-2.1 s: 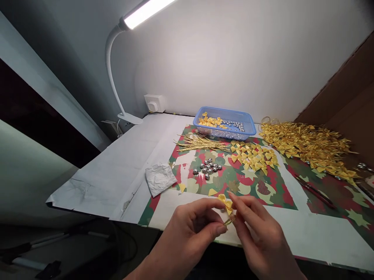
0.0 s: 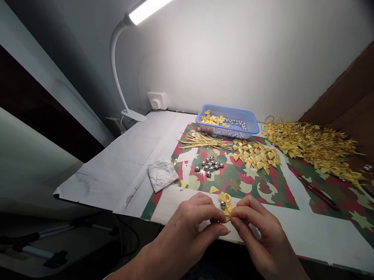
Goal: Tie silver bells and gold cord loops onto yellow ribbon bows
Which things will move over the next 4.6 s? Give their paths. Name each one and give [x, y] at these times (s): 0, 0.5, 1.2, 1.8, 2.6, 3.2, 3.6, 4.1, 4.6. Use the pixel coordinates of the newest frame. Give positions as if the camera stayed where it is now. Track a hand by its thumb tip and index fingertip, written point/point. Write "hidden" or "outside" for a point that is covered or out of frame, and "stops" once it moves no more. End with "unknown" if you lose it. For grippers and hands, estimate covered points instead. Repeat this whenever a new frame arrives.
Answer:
yellow ribbon bow with silver bell and gold cord: [226, 203] [227, 204] [226, 203] [227, 202] [228, 216] [228, 205] [227, 203] [225, 206] [224, 207]
left hand: [224, 225]/[228, 229] [226, 219]/[230, 233] [227, 215]/[227, 235] [222, 198]/[222, 211] [222, 218]/[223, 237] [229, 207]/[232, 222] [228, 214]/[230, 231] [231, 217]/[229, 233] [230, 219]/[226, 235]
right hand: [236, 218]/[231, 228] [236, 217]/[232, 225] [237, 214]/[230, 225] [238, 195]/[229, 191] [236, 209]/[225, 216] [240, 212]/[233, 215] [232, 213]/[222, 216] [237, 212]/[226, 213] [232, 216]/[226, 224]

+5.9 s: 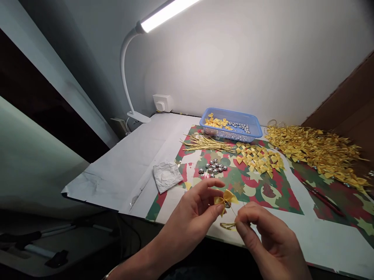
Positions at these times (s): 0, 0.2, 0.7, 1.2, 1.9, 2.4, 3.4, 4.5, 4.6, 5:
yellow ribbon bow with silver bell and gold cord: [226, 201] [229, 208] [232, 206] [233, 209] [233, 208] [232, 208] [229, 206] [227, 198] [227, 198] [233, 211]
left hand: [226, 205]/[227, 189] [228, 209]/[231, 207] [226, 206]/[236, 212] [230, 212]/[242, 221] [231, 216]/[240, 225] [229, 214]/[238, 226] [230, 212]/[237, 221] [225, 193]/[226, 204] [224, 193]/[226, 204] [231, 209]/[234, 220]
right hand: [239, 218]/[241, 235] [241, 212]/[239, 223] [240, 212]/[237, 219] [242, 214]/[239, 225] [240, 216]/[237, 223] [239, 216]/[235, 219] [236, 211]/[231, 213] [265, 220]/[262, 220] [262, 223]/[260, 227] [272, 186]/[270, 182]

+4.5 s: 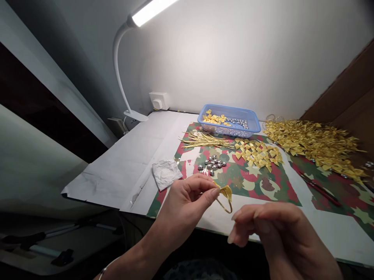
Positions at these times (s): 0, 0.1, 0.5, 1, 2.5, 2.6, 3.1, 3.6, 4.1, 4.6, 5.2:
yellow ribbon bow with silver bell and gold cord: [225, 193] [225, 193] [231, 205] [229, 201] [224, 194] stops
left hand: [223, 188]/[225, 199] [222, 188]/[224, 198] [229, 203]/[232, 214] [226, 199]/[227, 209] [223, 192]/[224, 200] [222, 191]/[224, 200] [224, 192]/[226, 198] [221, 188]/[225, 194] [221, 190]/[225, 197] stops
right hand: [262, 212]/[259, 212] [259, 215]/[256, 219] [269, 179]/[267, 175] [233, 229]/[224, 230] [238, 206]/[229, 207] [238, 205]/[230, 206] [234, 206]/[229, 207] [238, 211]/[235, 213] [241, 213]/[230, 197] [238, 209]/[227, 190] [254, 202]/[252, 187]

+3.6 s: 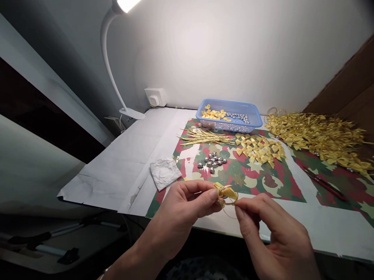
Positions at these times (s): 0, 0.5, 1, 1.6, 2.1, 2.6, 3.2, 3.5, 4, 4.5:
yellow ribbon bow with silver bell and gold cord: [226, 194] [224, 194] [222, 194] [224, 196] [226, 195] [224, 184] [227, 180] [226, 183] [224, 183] [224, 185]
left hand: [222, 189]/[225, 195] [222, 191]/[226, 198] [220, 190]/[224, 197] [221, 189]/[224, 199] [223, 190]/[224, 198] [222, 180]/[225, 189] [223, 178]/[228, 186] [225, 182]/[228, 188] [222, 181]/[225, 190] [220, 183]/[224, 190]
right hand: [240, 212]/[236, 215] [243, 215]/[231, 198] [240, 210]/[228, 190] [257, 203]/[255, 187] [233, 190]/[227, 187] [235, 195]/[232, 202] [256, 188]/[249, 195] [239, 182]/[236, 190] [245, 191]/[238, 196] [234, 197]/[228, 195]

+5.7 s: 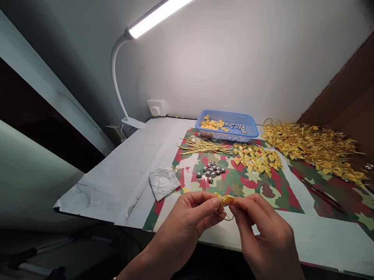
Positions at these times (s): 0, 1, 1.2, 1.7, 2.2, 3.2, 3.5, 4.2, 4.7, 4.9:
left hand: [224, 198]/[225, 205] [223, 197]/[227, 209] [225, 198]/[228, 207] [228, 195]/[229, 203] [223, 192]/[223, 198] [221, 201]/[222, 209] [218, 200]/[220, 210] [216, 204]/[218, 213] [219, 205]/[221, 213] [218, 203]/[221, 209]
right hand: [236, 208]/[231, 209] [247, 212]/[242, 217] [249, 197]/[243, 192] [228, 184]/[230, 202] [238, 188]/[229, 188] [245, 211]/[237, 207] unknown

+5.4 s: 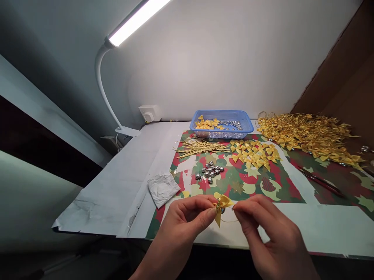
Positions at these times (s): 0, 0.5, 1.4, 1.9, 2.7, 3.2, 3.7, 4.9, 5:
yellow ribbon bow with silver bell and gold cord: [222, 205] [223, 214] [226, 220] [228, 229] [222, 223] [224, 224] [219, 220] stops
left hand: [218, 208]/[220, 215] [221, 212]/[224, 221] [220, 218]/[229, 232] [223, 225]/[230, 238] [224, 225]/[228, 232] [223, 223]/[226, 232] [220, 221]/[222, 228] [217, 213]/[222, 220] [217, 215]/[222, 217]
right hand: [241, 214]/[234, 216] [252, 191]/[247, 175] [232, 208]/[223, 213] [234, 208]/[225, 210] [226, 215]/[220, 216] [228, 221]/[226, 228] [227, 217]/[225, 227] [224, 215]/[223, 226] [224, 215]/[226, 228]

